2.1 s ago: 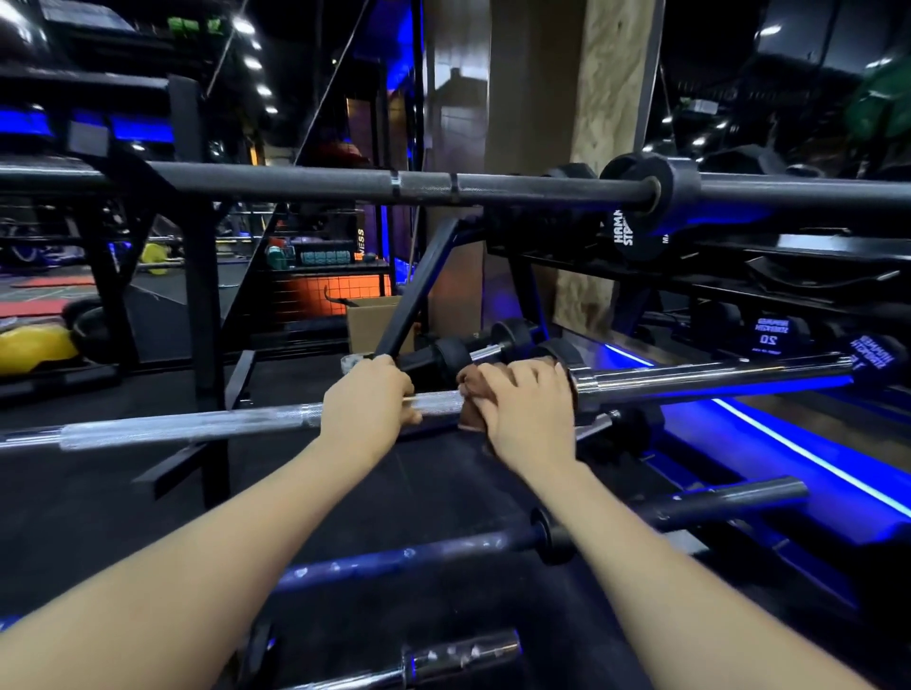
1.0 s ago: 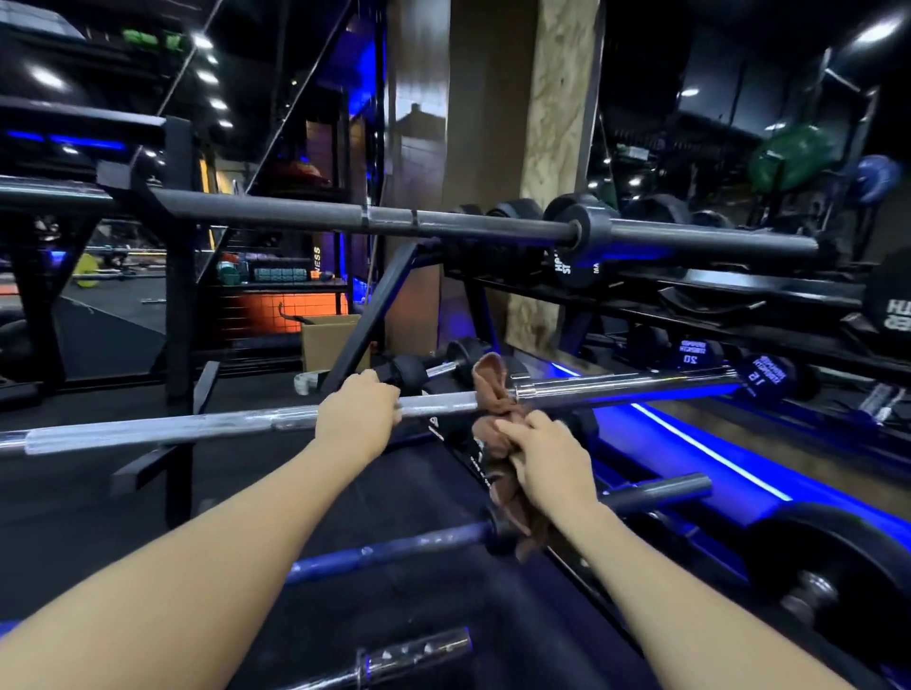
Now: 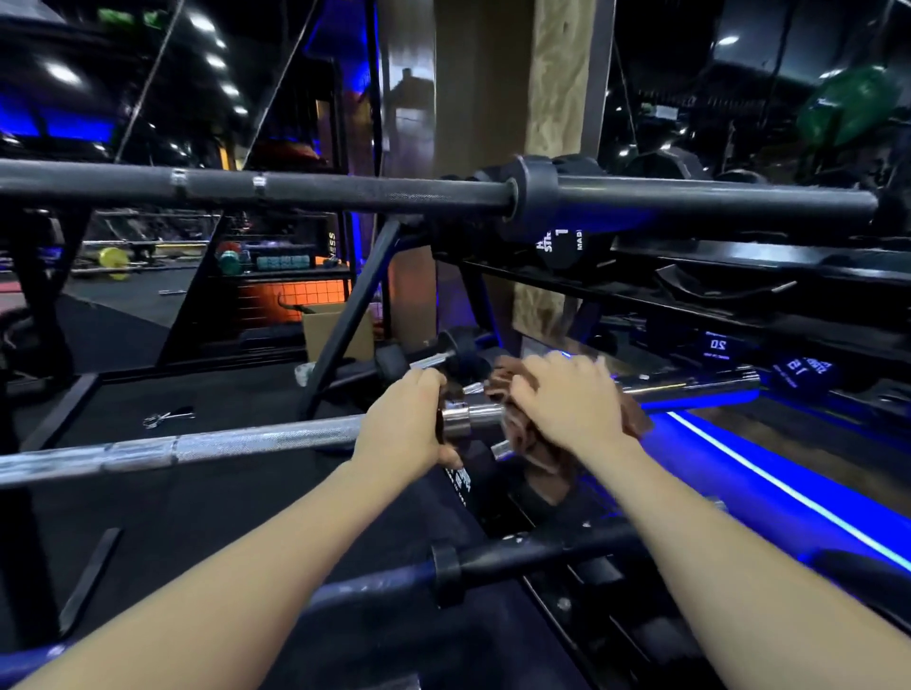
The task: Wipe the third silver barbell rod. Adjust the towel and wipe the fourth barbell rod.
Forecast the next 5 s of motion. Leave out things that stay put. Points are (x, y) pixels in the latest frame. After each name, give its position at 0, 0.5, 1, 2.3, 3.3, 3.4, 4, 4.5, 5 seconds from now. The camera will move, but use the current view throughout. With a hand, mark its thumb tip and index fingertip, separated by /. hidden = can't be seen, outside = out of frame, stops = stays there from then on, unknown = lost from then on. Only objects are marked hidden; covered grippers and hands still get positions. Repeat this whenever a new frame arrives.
brown towel: (538, 430) (566, 424) (583, 419) (674, 400) (516, 577) (511, 598) (450, 607) (468, 574) (490, 687)
left hand: (464, 462)/(444, 383) (461, 459)/(443, 381) (504, 392)/(489, 369) (568, 419)/(555, 381) (464, 459)/(441, 481) (473, 484)/(449, 537) (413, 470)/(445, 468) (377, 458)/(404, 467) (459, 529)/(502, 524)
right hand: (519, 379)/(531, 385) (543, 379)/(547, 387) (566, 370)/(558, 371) (689, 365)/(713, 355) (480, 527)/(481, 462) (466, 539)/(469, 462) (494, 572)/(536, 561) (535, 554)/(543, 556) (535, 519)/(524, 521)

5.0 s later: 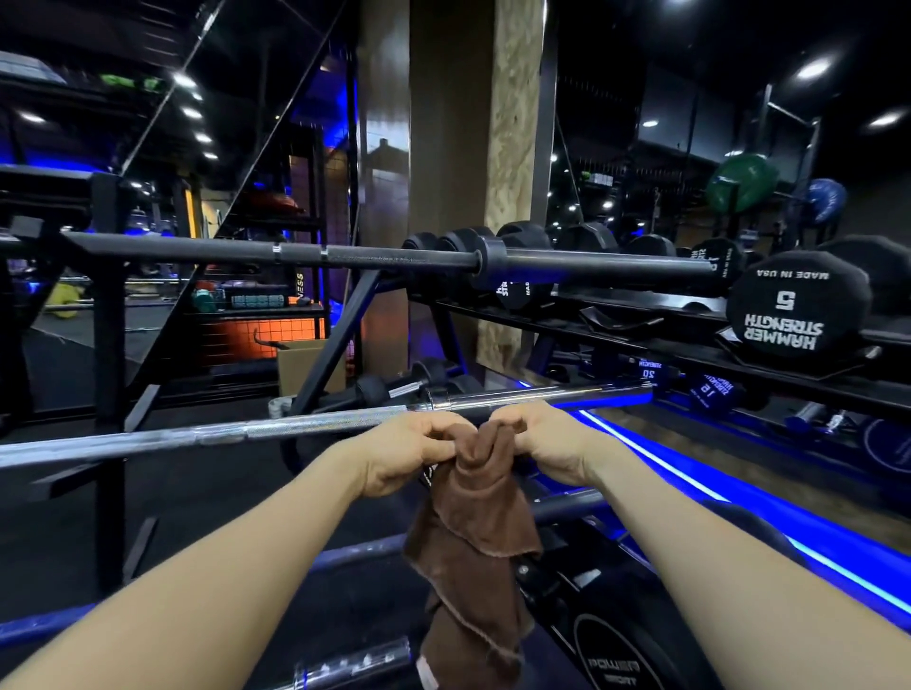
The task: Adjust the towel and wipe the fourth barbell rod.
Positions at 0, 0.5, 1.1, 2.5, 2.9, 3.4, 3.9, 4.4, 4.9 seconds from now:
brown towel: (474, 543) (491, 522) (533, 458) (510, 438) (465, 441) (493, 435) (597, 415) (539, 417) (459, 411)
left hand: (453, 460)/(480, 447) (495, 438)/(495, 443) (517, 419)/(524, 408) (450, 433)/(431, 390) (445, 431)/(429, 392) (474, 382)/(478, 372) (543, 403)/(537, 379) (497, 391)/(495, 378) (434, 423)/(437, 394)
right hand: (498, 456)/(492, 449) (492, 448)/(487, 459) (546, 416)/(546, 410) (491, 390)/(493, 384) (451, 387)/(446, 379) (490, 391)/(487, 380) (607, 378)/(616, 362) (542, 392)/(552, 371) (456, 395)/(455, 378)

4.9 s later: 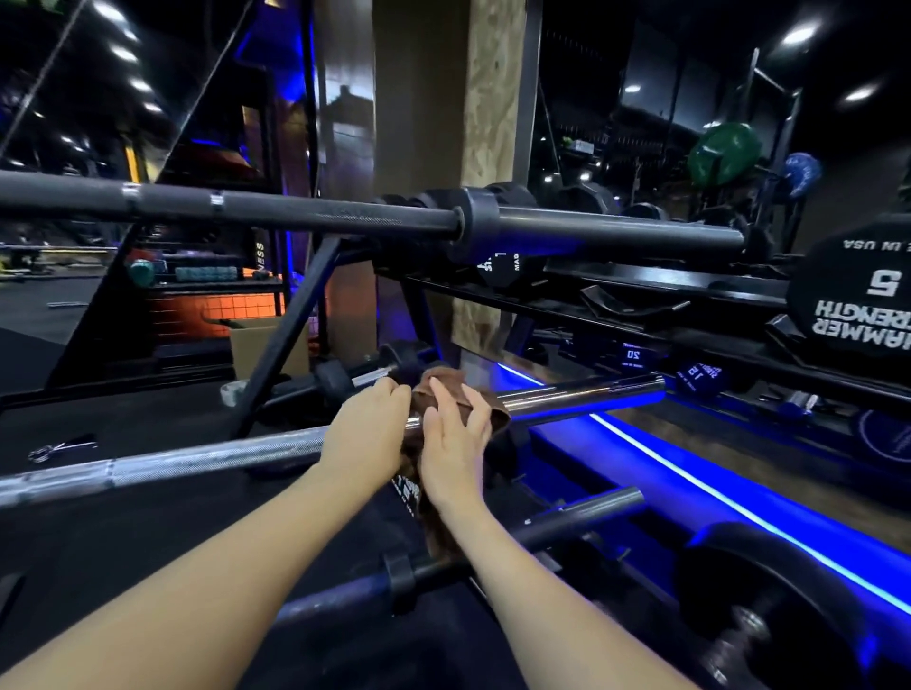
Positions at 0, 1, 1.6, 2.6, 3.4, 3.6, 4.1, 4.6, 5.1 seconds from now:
brown towel: (434, 427) (531, 420) (548, 423) (511, 452) (460, 415) (507, 415) (452, 434) (571, 419) (627, 442)
left hand: (401, 443)/(405, 402) (418, 441)/(380, 409) (496, 403)/(501, 374) (478, 420)/(475, 377) (416, 454)/(392, 417) (423, 449)/(386, 405) (417, 439)/(404, 418) (513, 424)/(514, 387) (520, 426)/(523, 392)
right hand: (430, 407)/(428, 382) (536, 391)/(538, 367) (551, 399)/(553, 366) (519, 421)/(536, 385) (451, 472)/(445, 396) (511, 450)/(507, 391) (443, 466)/(430, 399) (582, 435)/(582, 374) (647, 411)/(656, 380)

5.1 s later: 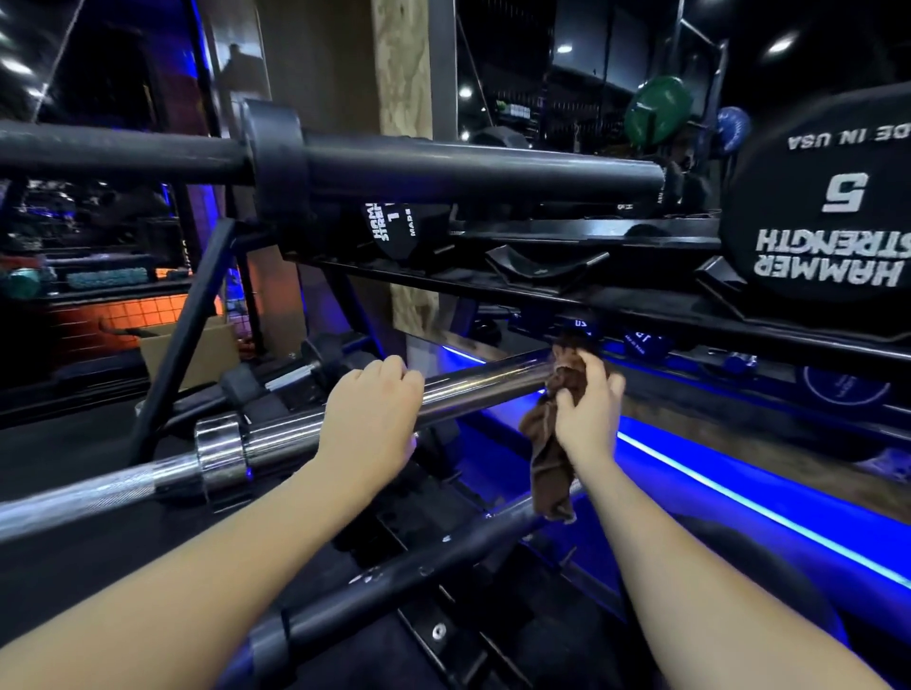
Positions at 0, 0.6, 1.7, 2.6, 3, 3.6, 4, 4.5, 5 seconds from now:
brown towel: (552, 431) (373, 495) (338, 483) (431, 460) (525, 435) (558, 430) (491, 471) (302, 563) (299, 582)
left hand: (411, 432)/(412, 388) (286, 499)/(285, 422) (236, 496)/(231, 412) (366, 446)/(366, 380) (431, 419)/(433, 370) (427, 418)/(437, 369) (380, 438)/(382, 377) (255, 498)/(241, 403) (250, 487)/(238, 406)
right hand: (572, 391)/(581, 352) (379, 465)/(371, 404) (341, 478)/(318, 404) (444, 439)/(434, 373) (538, 409)/(539, 355) (572, 398)/(583, 358) (483, 414)/(471, 366) (281, 492)/(269, 421) (290, 521)/(259, 448)

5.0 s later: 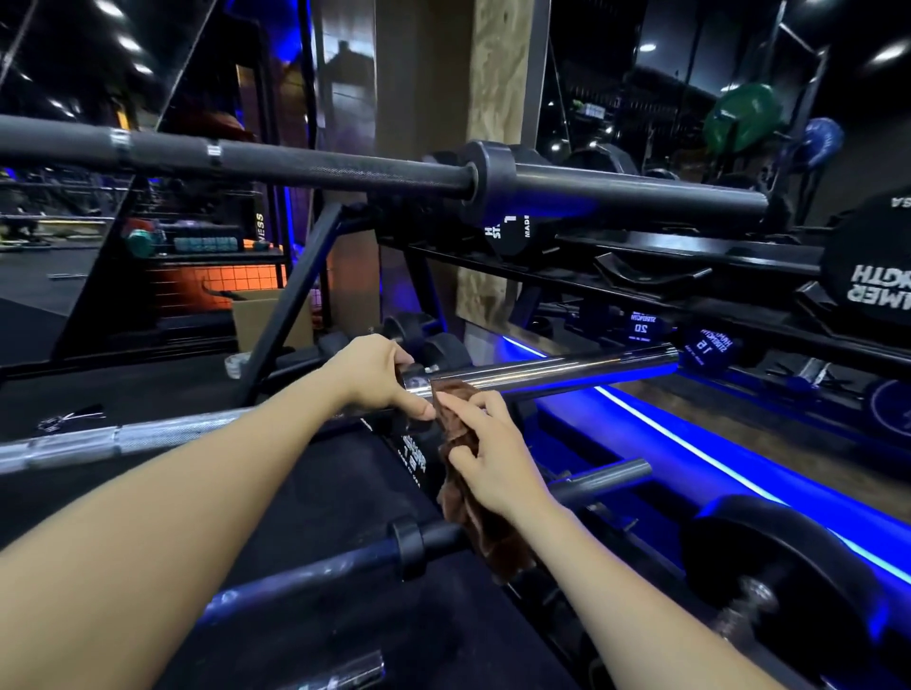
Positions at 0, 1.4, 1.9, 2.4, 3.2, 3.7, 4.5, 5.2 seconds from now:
brown towel: (465, 487) (551, 441) (442, 409) (435, 393) (536, 380) (624, 370) (611, 389) (446, 405)
left hand: (434, 416)/(410, 360) (514, 377)/(498, 372) (416, 419)/(409, 361) (416, 421)/(405, 364) (501, 398)/(497, 350) (518, 387)/(521, 356) (512, 386)/(517, 361) (419, 421)/(412, 375)
right hand: (459, 444)/(438, 390) (529, 395)/(568, 366) (429, 377)/(437, 332) (428, 382)/(422, 362) (539, 366)/(532, 338) (633, 354)/(637, 328) (612, 380)/(634, 344) (456, 424)/(440, 355)

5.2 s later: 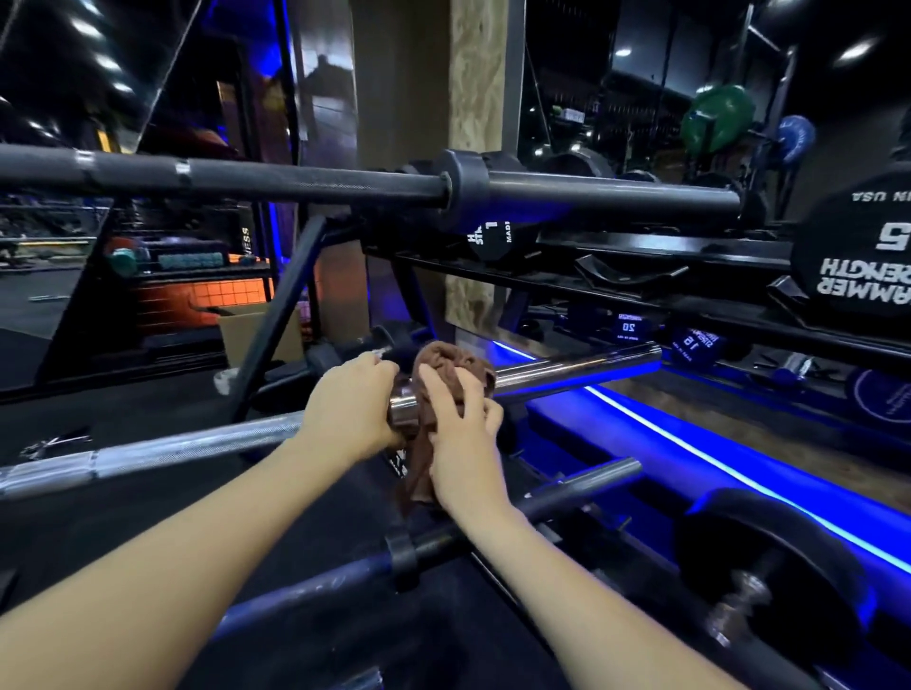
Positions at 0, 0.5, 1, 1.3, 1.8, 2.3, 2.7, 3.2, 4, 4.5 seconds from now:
brown towel: (431, 413) (538, 396) (529, 392) (614, 388) (484, 411) (435, 437) (460, 461) (433, 472) (481, 575) (454, 552)
left hand: (405, 430)/(397, 384) (408, 425)/(382, 392) (466, 411)/(476, 364) (458, 428)/(475, 391) (417, 441)/(417, 389) (401, 417)/(387, 370) (395, 417)/(385, 368) (390, 422)/(389, 374) (403, 475)/(403, 425) (420, 559)/(407, 502)
right hand: (442, 431)/(424, 363) (552, 402)/(549, 344) (546, 407)/(538, 345) (619, 388)/(648, 347) (504, 407)/(481, 354) (448, 422)/(416, 368) (461, 446)/(441, 394) (416, 434)/(399, 404) (472, 537)/(460, 477) (442, 530)/(448, 478)

